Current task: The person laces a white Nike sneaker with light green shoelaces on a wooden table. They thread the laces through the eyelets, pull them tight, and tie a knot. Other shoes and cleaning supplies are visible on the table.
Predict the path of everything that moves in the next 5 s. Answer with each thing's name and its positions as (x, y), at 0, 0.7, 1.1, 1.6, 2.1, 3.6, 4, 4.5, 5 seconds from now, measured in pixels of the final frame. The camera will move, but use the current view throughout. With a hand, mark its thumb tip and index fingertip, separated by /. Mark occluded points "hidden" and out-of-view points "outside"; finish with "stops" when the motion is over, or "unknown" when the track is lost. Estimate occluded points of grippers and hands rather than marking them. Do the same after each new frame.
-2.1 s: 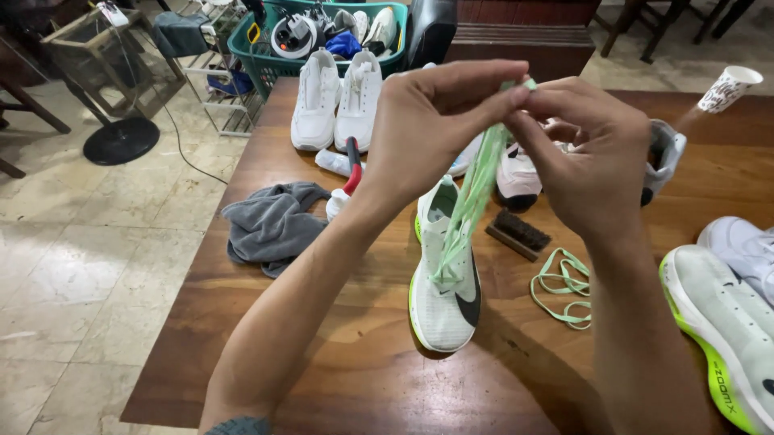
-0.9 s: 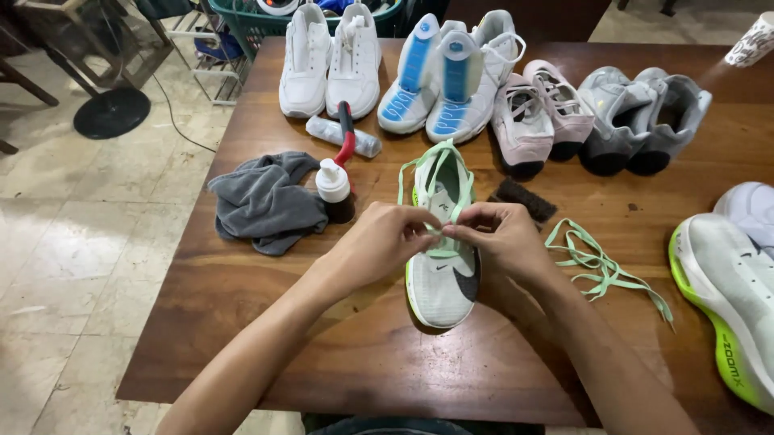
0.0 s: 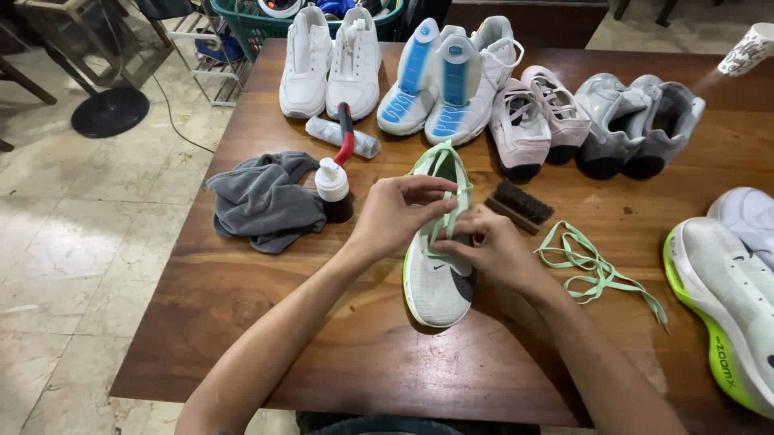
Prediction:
left hand: (457, 205)/(456, 182) (459, 201)/(458, 180) (459, 202)/(454, 168) (452, 220)/(448, 224) (468, 199)/(458, 212) (455, 187)/(454, 193) (455, 205)/(447, 199) (468, 218)/(465, 233) (476, 195)/(454, 227)
right hand: (434, 247)/(436, 237) (438, 227)/(435, 230) (426, 220)/(429, 231) (437, 212)/(434, 224) (435, 214)/(434, 226) (437, 219)/(434, 241) (453, 207)/(442, 231) (442, 223)/(443, 251) (431, 233)/(429, 252)

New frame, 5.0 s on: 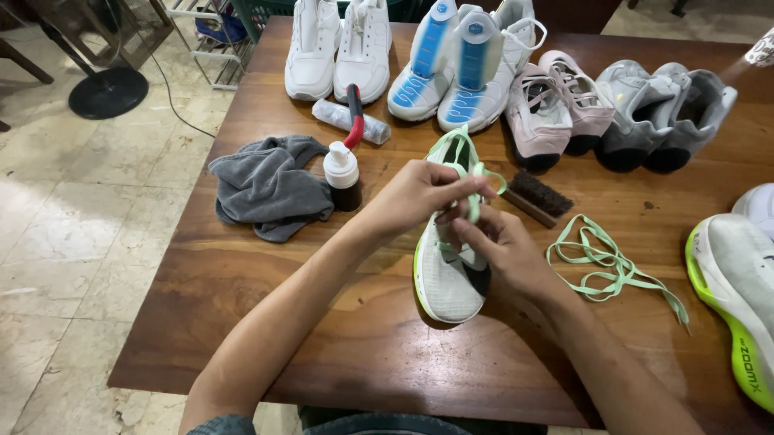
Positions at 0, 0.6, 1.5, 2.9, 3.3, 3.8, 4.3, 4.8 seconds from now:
light green shoelace: (472, 196) (458, 198) (463, 204) (463, 210) (467, 207) (467, 206) (465, 195) (468, 199)
left hand: (502, 182)/(475, 217) (493, 181)/(469, 211) (486, 167)/(473, 196) (454, 243)/(443, 231) (456, 234)/(455, 227) (473, 237)/(463, 233) (470, 212)/(468, 220) (489, 185)/(487, 195)
right hand: (448, 223)/(444, 242) (455, 224)/(448, 253) (440, 235)/(449, 273) (465, 205)/(461, 216) (466, 200)/(460, 204) (467, 202)/(461, 191) (468, 207)/(480, 192) (453, 207)/(446, 228)

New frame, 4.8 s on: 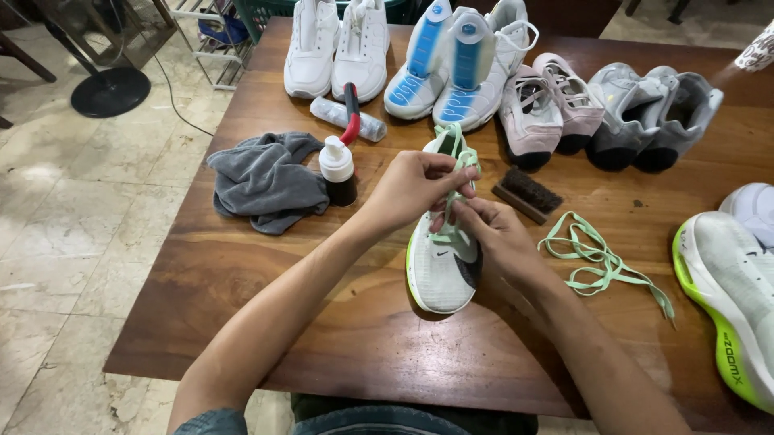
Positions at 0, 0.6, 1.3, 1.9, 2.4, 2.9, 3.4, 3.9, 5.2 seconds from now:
light green shoelace: (457, 191) (457, 180) (453, 162) (462, 222) (448, 188) (433, 188) (444, 228) (439, 211) (447, 210)
left hand: (477, 178)/(476, 188) (478, 112)/(486, 125) (480, 63)/(493, 83) (493, 132)/(495, 161) (474, 99)/(479, 129) (457, 78)/(464, 107) (489, 136)/(493, 167) (470, 103)/(478, 138) (362, 14)/(385, 29)
right hand: (443, 199)/(436, 219) (440, 223)/(440, 247) (436, 239)/(425, 231) (474, 193)/(457, 224) (425, 247)/(443, 262) (400, 296)/(423, 272) (478, 191)/(460, 194) (441, 228)/(441, 258) (699, 155)/(651, 145)

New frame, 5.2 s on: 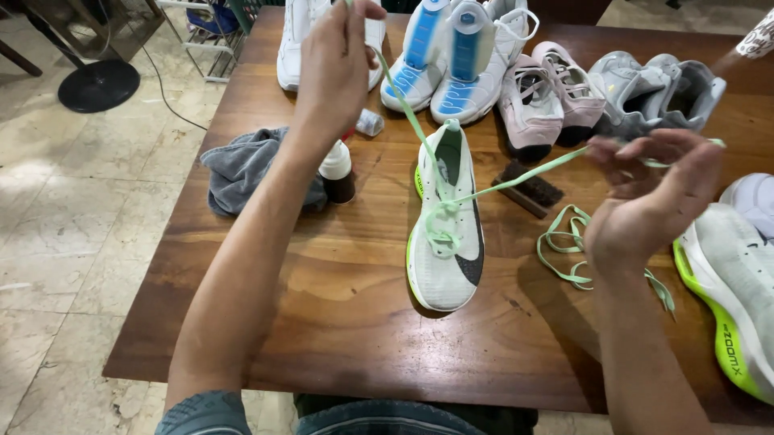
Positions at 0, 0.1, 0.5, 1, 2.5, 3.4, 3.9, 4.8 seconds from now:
light green shoelace: (447, 208) (453, 209) (464, 219) (453, 202) (444, 209) (447, 205) (451, 217) (455, 226)
left hand: (357, 5)/(381, 20) outside/(365, 12) outside/(329, 2) (440, 266)/(458, 196) (439, 274)/(440, 201) (440, 260)/(438, 213) (431, 207)/(461, 187) (453, 202)/(449, 194)
right hand: (707, 150)/(657, 139) (725, 156)/(677, 144) (680, 156)/(631, 144) (436, 245)/(454, 234) (465, 232)/(460, 212) (469, 191)/(475, 181) (472, 234)/(465, 210) (444, 234)/(447, 219)

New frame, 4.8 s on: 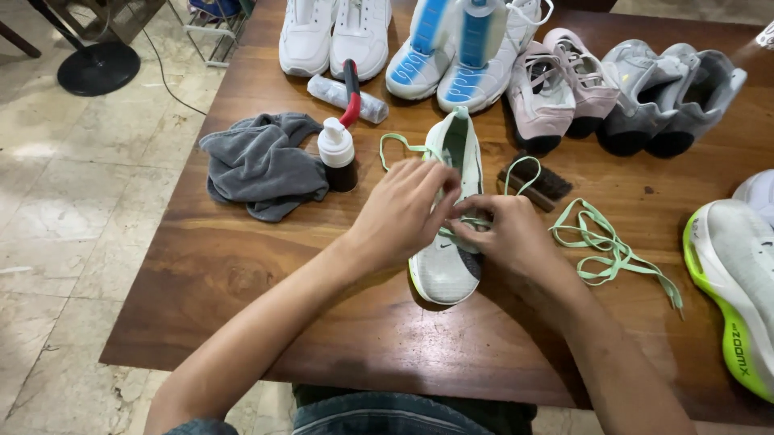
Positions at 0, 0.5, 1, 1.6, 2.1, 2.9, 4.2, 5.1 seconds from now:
white Nike sneaker with neon green sole: (447, 213) (448, 211) (448, 210) (441, 191) (441, 191) (441, 191) (448, 205) (446, 212)
light green shoelace: (461, 217) (460, 206) (487, 195) (521, 190) (536, 216) (513, 222) (512, 245) (501, 248)
left hand: (460, 193)/(457, 184) (462, 223)/(452, 207) (467, 223)/(463, 217) (528, 273)/(527, 263) (517, 277)/(491, 275) (483, 216)/(495, 200) (460, 202)/(472, 158) (483, 188)/(497, 166)
right hand: (449, 226)/(452, 210) (472, 196)/(469, 193) (534, 172)/(522, 154) (544, 171)/(538, 162) (579, 156)/(568, 153) (548, 190)/(517, 200) (484, 223)/(480, 209) (480, 221)/(483, 212)

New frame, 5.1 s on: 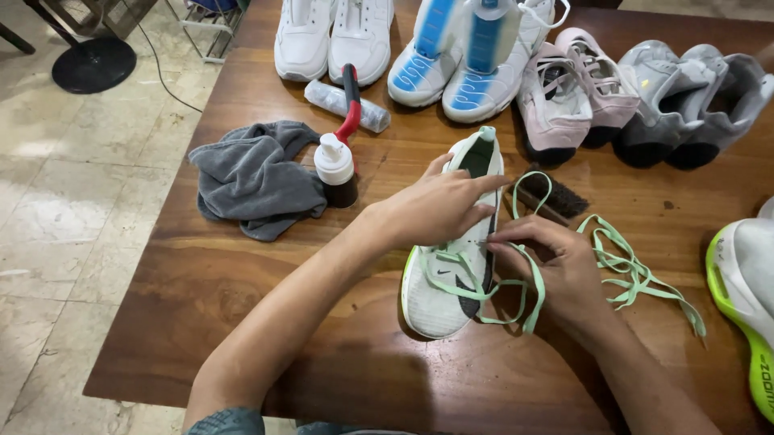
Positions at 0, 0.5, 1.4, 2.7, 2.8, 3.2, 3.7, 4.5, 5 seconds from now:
light green shoelace: (510, 275) (507, 277) (503, 279) (500, 285) (498, 285) (492, 290) (503, 287) stops
left hand: (491, 207)/(506, 182) (496, 204)/(505, 176) (465, 246)/(502, 187) (464, 254)/(513, 183) (464, 255)/(513, 183) (464, 255)/(514, 184) (462, 258)/(512, 187) (461, 263)/(519, 190) (459, 263)/(506, 195)
right hand: (488, 245)/(491, 236) (485, 243)/(487, 236) (485, 246)/(484, 239) (481, 252)/(485, 247) (479, 253)/(486, 247) (478, 259)/(482, 259) (481, 256)/(485, 251) (470, 263)/(467, 252) (476, 258)/(481, 247)

